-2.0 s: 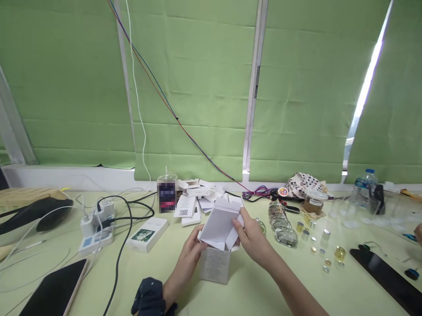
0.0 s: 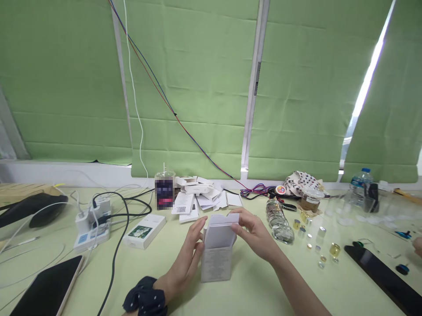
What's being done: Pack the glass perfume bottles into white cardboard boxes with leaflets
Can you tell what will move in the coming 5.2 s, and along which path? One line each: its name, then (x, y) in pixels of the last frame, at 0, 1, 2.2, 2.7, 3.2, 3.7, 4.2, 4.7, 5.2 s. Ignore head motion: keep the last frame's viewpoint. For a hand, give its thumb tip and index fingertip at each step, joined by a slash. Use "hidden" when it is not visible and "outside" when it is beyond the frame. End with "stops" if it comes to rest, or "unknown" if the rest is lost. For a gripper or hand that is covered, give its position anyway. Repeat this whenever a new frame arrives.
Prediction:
white perfume box with red picture: (216, 262) (219, 251) (219, 251) (219, 253) (218, 255) (218, 255) (219, 254) (218, 251) (219, 250)
white cardboard insert: (221, 232) (220, 238) (219, 242) (219, 243) (219, 245) (219, 243) (219, 242) (218, 240) (218, 239)
gold perfume cap: (335, 250) (335, 250) (335, 250) (335, 250) (335, 250) (335, 250) (335, 250) (335, 250) (334, 241)
small metal bottle collar: (323, 259) hidden (285, 214) (285, 219) (284, 219) (282, 218) (282, 220) hidden hidden
left hand: (201, 242)/(205, 221) (207, 249)/(216, 249) (204, 250)/(215, 247) (204, 252)/(215, 249) (205, 254)/(215, 251) (206, 254)/(215, 250) (205, 253)/(215, 249) (206, 250)/(216, 246) (206, 250)/(215, 245)
right hand: (232, 222)/(228, 226) (297, 235)/(292, 229) (284, 218)/(282, 218) (282, 226)/(281, 219) (282, 231)/(280, 217) (281, 219)/(279, 216) (281, 220)/(279, 217) (289, 221)/(291, 211) (325, 237)/(324, 235)

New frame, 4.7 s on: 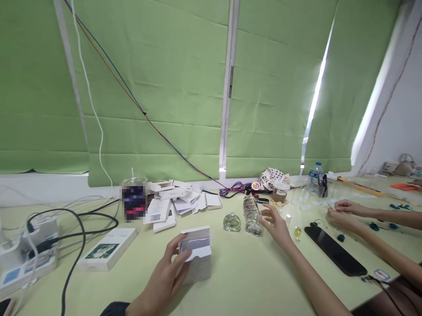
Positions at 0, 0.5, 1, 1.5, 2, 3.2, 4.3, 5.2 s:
glass perfume bottle: (254, 227) (254, 227) (254, 227) (253, 226) (254, 226) (195, 248) hidden hidden
gold perfume cap: (297, 232) (298, 228) (259, 211) (256, 214) (256, 216) (199, 240) (196, 248) hidden
left hand: (183, 260)/(193, 253) (183, 259)/(193, 252) (183, 259)/(193, 251) (184, 260)/(193, 253) (184, 260)/(193, 254) (183, 264)/(196, 256) (186, 259)/(192, 254) (186, 250)/(187, 249)
right hand: (263, 216)/(264, 206) (292, 226)/(291, 224) (253, 212)/(254, 211) (256, 222)/(253, 210) (257, 225)/(254, 212) (201, 251)/(196, 231) (208, 249)/(203, 247) (208, 242)/(206, 247)

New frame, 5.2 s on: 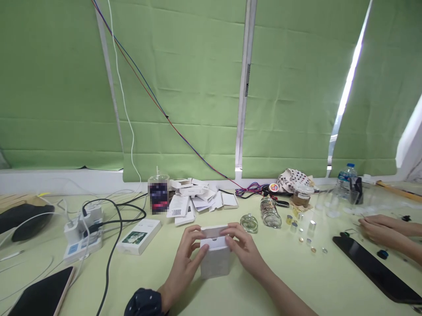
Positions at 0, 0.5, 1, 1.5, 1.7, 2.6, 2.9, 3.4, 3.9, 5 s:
white perfume box with red picture: (215, 256) (215, 257) (215, 258) (215, 256) (215, 255) (215, 258) (214, 256) (199, 250) (131, 232) (137, 231)
left hand: (205, 243)/(206, 242) (211, 247)/(205, 247) (207, 241)/(199, 235) (206, 238)/(211, 235) (211, 245)/(219, 238) (210, 248)/(211, 249) (205, 247)/(210, 242) (199, 243)/(199, 227) (123, 228)/(106, 229) (161, 235)/(159, 223)
right hand: (226, 238)/(224, 242) (220, 245)/(220, 244) (223, 241)/(224, 235) (224, 230)/(230, 226) (223, 232)/(226, 229) (223, 247)/(223, 245) (226, 248)/(224, 243) (217, 263)/(216, 254) (219, 262)/(215, 257) (174, 226)/(171, 210)

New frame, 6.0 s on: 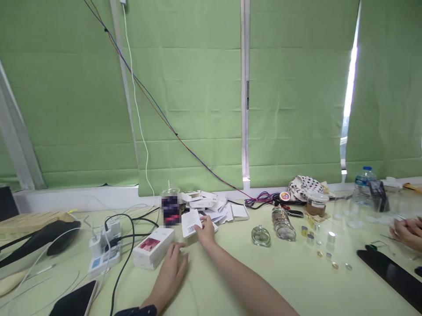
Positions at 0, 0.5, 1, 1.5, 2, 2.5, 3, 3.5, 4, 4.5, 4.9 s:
white perfume box with green picture: (192, 223) (209, 245) (217, 249) (217, 281) (219, 286) (219, 288) (218, 287) (223, 252) (226, 278) (221, 269) (219, 270)
left hand: (185, 254)/(186, 248) (202, 250)/(193, 235) (206, 255)/(202, 243) (208, 256)/(204, 243) (211, 263)/(210, 252) (211, 264)/(216, 262) (211, 261)/(210, 259) (202, 251)/(198, 261) (225, 291)/(222, 255) (226, 293)/(219, 269) (207, 261)/(207, 263)
right hand: (196, 227)/(199, 221) (224, 262)/(226, 250) (230, 256)/(230, 239) (229, 257)/(229, 254) (230, 253)/(233, 253) (228, 258)/(233, 261) (227, 263)/(229, 258) (235, 259)/(231, 248) (240, 258)/(225, 259) (231, 277)/(231, 263) (226, 272)/(235, 256)

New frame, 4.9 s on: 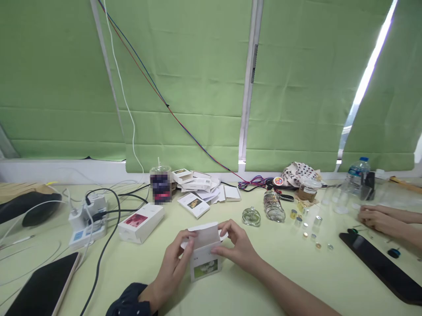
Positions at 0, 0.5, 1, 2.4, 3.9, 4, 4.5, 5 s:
white perfume box with green picture: (204, 254) (204, 245) (207, 253) (212, 263) (207, 258) (201, 260) (188, 248) (179, 252)
left hand: (193, 241)/(193, 242) (196, 236)/(188, 235) (194, 238)/(198, 221) (198, 241)/(209, 232) (198, 272)/(207, 238) (197, 269)/(206, 231) (189, 241)/(185, 217) (192, 249)/(190, 246)
right hand: (213, 253)/(224, 237) (211, 255)/(215, 225) (217, 263)/(212, 226) (217, 263)/(208, 227) (213, 252)/(223, 230) (208, 256)/(219, 233) (222, 200)/(227, 190) (228, 198)/(234, 193)

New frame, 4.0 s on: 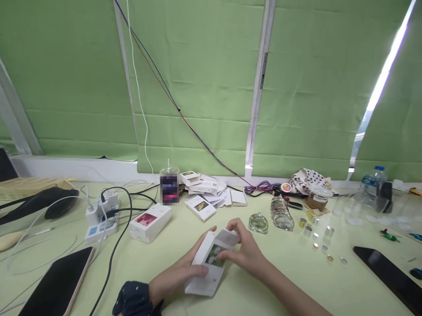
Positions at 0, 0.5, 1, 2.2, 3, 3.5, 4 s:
white perfume box with green picture: (210, 262) (197, 249) (188, 252) hidden (186, 265) (193, 255) (196, 258)
white cardboard insert: (238, 197) (236, 198) (235, 199) (198, 240) (212, 230) (217, 244) (221, 258)
left hand: (206, 271)/(214, 233) (198, 241)/(194, 218) (201, 250)/(198, 247) (198, 252)/(205, 239) (198, 253)/(196, 248) (203, 257)/(202, 246) (207, 263)/(201, 247)
right hand: (216, 259)/(227, 236) (229, 203)/(233, 193) (235, 201)/(240, 197) (215, 215)/(207, 198) (227, 208)/(218, 194) (211, 203)/(207, 216) (206, 220)/(209, 229)

